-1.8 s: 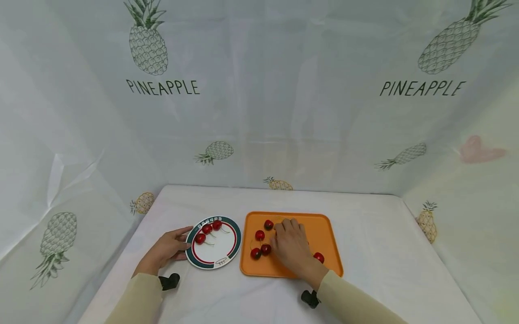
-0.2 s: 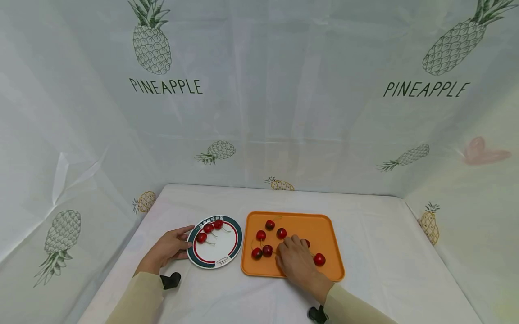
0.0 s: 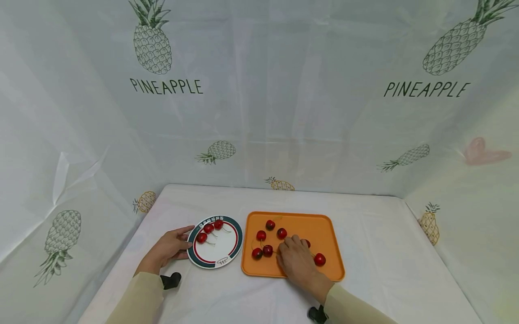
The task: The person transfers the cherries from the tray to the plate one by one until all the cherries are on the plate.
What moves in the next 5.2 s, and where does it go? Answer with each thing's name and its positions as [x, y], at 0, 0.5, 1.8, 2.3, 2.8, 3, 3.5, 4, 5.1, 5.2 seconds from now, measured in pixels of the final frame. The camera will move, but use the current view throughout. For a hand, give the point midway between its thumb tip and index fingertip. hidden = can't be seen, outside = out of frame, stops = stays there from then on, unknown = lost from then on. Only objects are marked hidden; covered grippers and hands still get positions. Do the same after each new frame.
dark red cherry: [268, 250] [268, 250] [268, 256] [268, 255] [268, 255] [268, 256] [268, 255] [268, 250] [221, 241] [216, 242]
right hand: [281, 259] [281, 259] [282, 259] [284, 260] [281, 258] [276, 256] [276, 256] [278, 253] [234, 243] [229, 243]

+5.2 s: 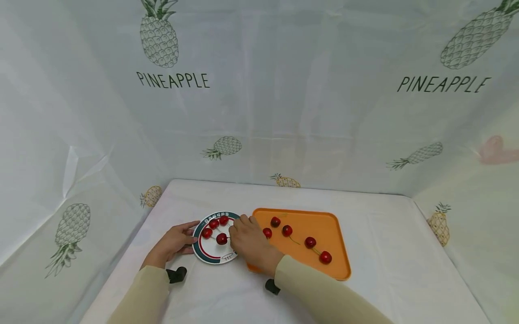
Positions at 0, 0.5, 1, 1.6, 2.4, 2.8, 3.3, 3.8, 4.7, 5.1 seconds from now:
dark red cherry: [221, 238] [209, 245] stops
right hand: [235, 240] [220, 245] [217, 248] [216, 247] [238, 236] [264, 232] [277, 237] [276, 246] [278, 243] [276, 238]

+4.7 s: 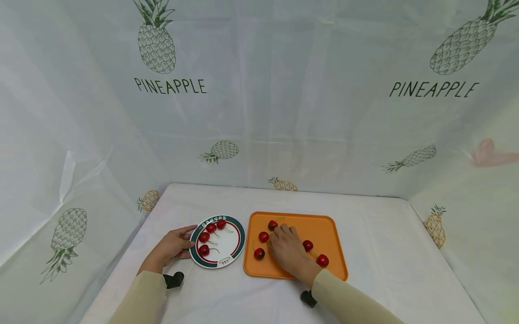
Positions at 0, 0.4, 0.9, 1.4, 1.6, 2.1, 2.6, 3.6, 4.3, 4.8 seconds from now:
red cherry: [264, 237] [263, 231] [258, 229] [244, 227] [235, 228] [217, 233] stops
right hand: [274, 247] [273, 241] [268, 239] [254, 239] [246, 239] [228, 240] [223, 242] [224, 245] [244, 232] [272, 220]

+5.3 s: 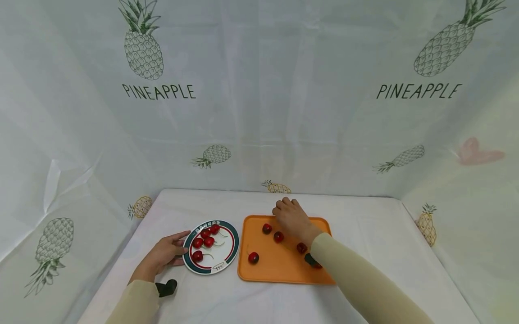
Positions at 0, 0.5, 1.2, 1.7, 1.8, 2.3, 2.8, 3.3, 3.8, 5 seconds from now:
dark red cherry: [267, 229] [267, 229] [266, 229] [266, 225] [265, 223] [254, 227] [231, 239] [212, 251] [209, 257] [208, 257]
right hand: [279, 219] [277, 222] [275, 225] [277, 224] [278, 223] [267, 229] [242, 239] [225, 250] [221, 253] [218, 254]

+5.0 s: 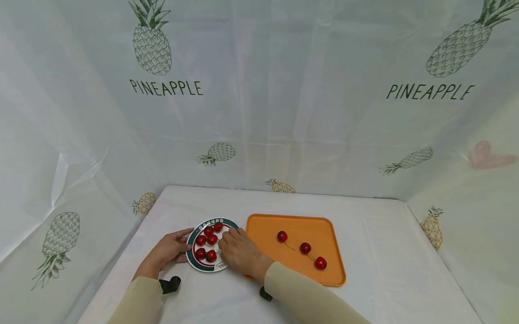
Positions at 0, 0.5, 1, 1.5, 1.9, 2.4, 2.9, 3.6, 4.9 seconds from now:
right hand: [222, 252] [242, 249] [277, 246] [301, 242] [318, 244] [308, 249] [293, 248] [293, 249] [297, 251]

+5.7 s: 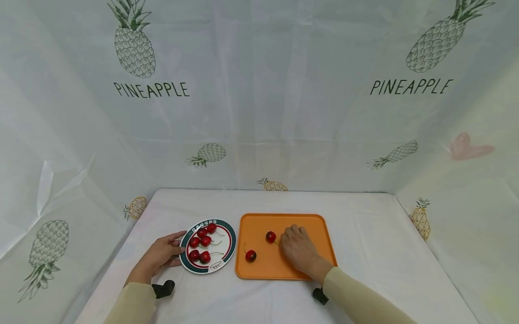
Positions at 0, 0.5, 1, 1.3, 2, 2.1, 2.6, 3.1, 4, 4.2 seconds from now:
dark red cherry: [271, 237] [269, 240] [264, 233] [256, 229] [216, 236] [214, 239] [210, 244] stops
right hand: [289, 248] [282, 248] [277, 240] [268, 236] [228, 239] [225, 241] [222, 245] [222, 245] [256, 237] [253, 242]

